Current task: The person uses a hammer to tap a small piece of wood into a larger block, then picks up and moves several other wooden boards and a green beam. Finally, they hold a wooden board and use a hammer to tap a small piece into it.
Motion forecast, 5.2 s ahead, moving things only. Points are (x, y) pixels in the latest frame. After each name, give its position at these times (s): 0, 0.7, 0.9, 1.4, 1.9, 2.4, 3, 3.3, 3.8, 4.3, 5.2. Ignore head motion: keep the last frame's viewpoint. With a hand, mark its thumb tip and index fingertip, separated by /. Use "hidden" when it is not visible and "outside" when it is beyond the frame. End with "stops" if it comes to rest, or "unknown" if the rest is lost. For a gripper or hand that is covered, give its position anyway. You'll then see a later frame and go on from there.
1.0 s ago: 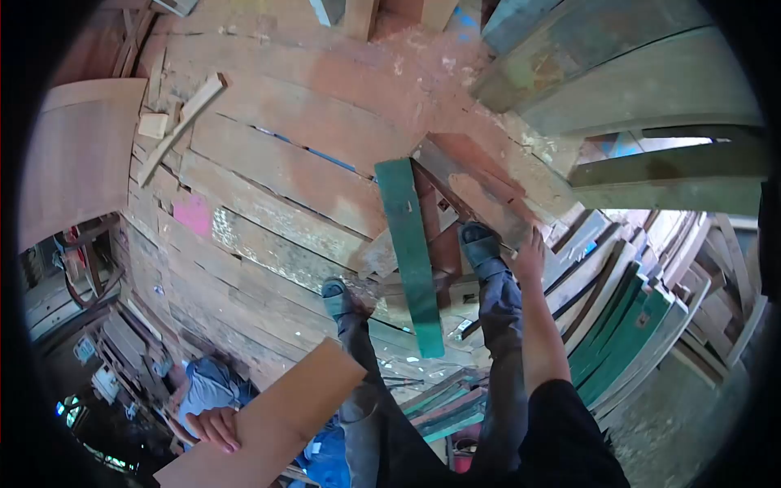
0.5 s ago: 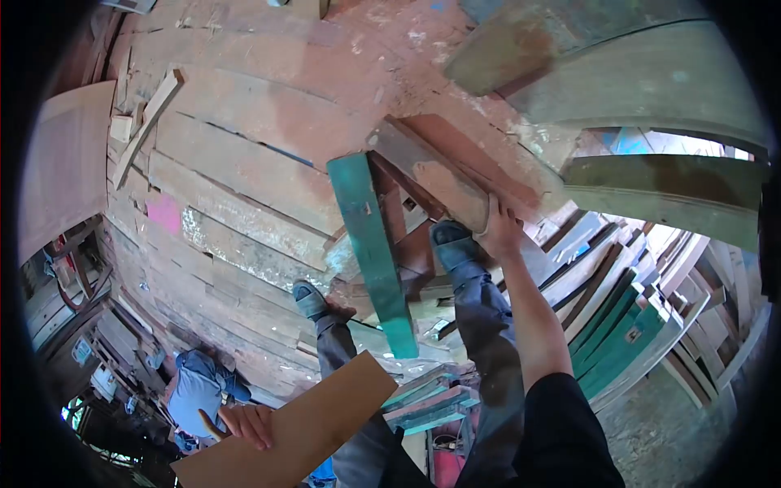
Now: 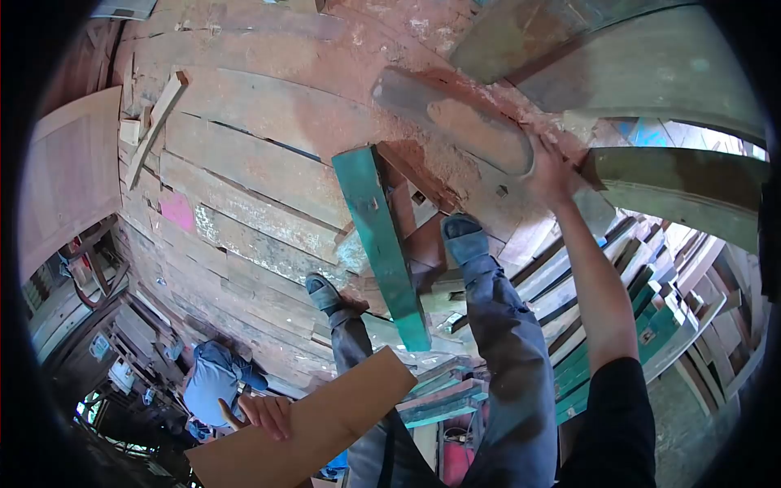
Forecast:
light brown wooden board: (307, 426) (307, 419) (298, 420) (281, 422) (268, 419) (198, 461) (133, 486) (137, 486) outside outside outside
dusty gray-brown wooden beam: (494, 137) (507, 124) (499, 128) (483, 122) stops
green painted wooden beam: (382, 248) (382, 248) (382, 248) (382, 248) (385, 247) (202, 457) hidden hidden outside outside outside
left hand: (211, 410)/(252, 419) (214, 394)/(253, 416) (212, 398)/(248, 418) (215, 409)/(240, 418) (214, 411)/(233, 417) (163, 446)/(176, 457) unknown
right hand: (521, 177)/(532, 127) (528, 163)/(546, 121) (528, 164)/(539, 129) (466, 199)/(491, 164) (362, 269)/(396, 241) (209, 465)/outside unknown

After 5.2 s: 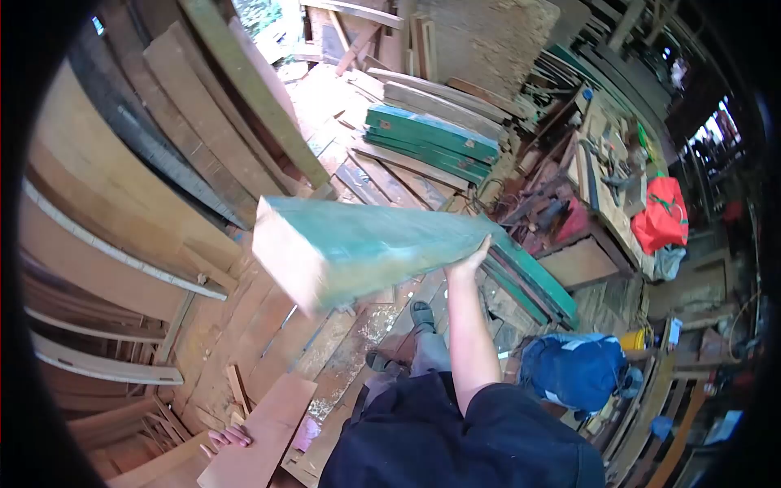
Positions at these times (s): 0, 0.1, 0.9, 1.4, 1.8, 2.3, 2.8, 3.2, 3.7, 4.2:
light brown wooden board: (260, 439) (265, 431) (402, 274) (422, 280) (431, 268) (432, 257) (421, 259) (370, 291) (346, 312) (348, 298)
green painted wooden beam: (397, 244) (417, 236) (501, 241) (510, 258) (515, 252) stops
left hand: (202, 444)/(225, 440) (201, 436)/(226, 432) (344, 248)/(377, 256) (378, 256)/(403, 267) (397, 248)/(414, 260) (405, 244)/(419, 256) (389, 251)/(404, 260) (330, 264)/(355, 264) (308, 308)/(315, 302) (318, 284)/(327, 287)
right hand: (493, 235)/(471, 217) (506, 251)/(485, 236) (503, 255)/(519, 231) (511, 267)/(515, 240) (527, 264)/(527, 241) (516, 257)/(517, 244) (474, 272)/(478, 267) (412, 284)/(405, 281) (397, 292)/(397, 304) (407, 313)/(398, 308)

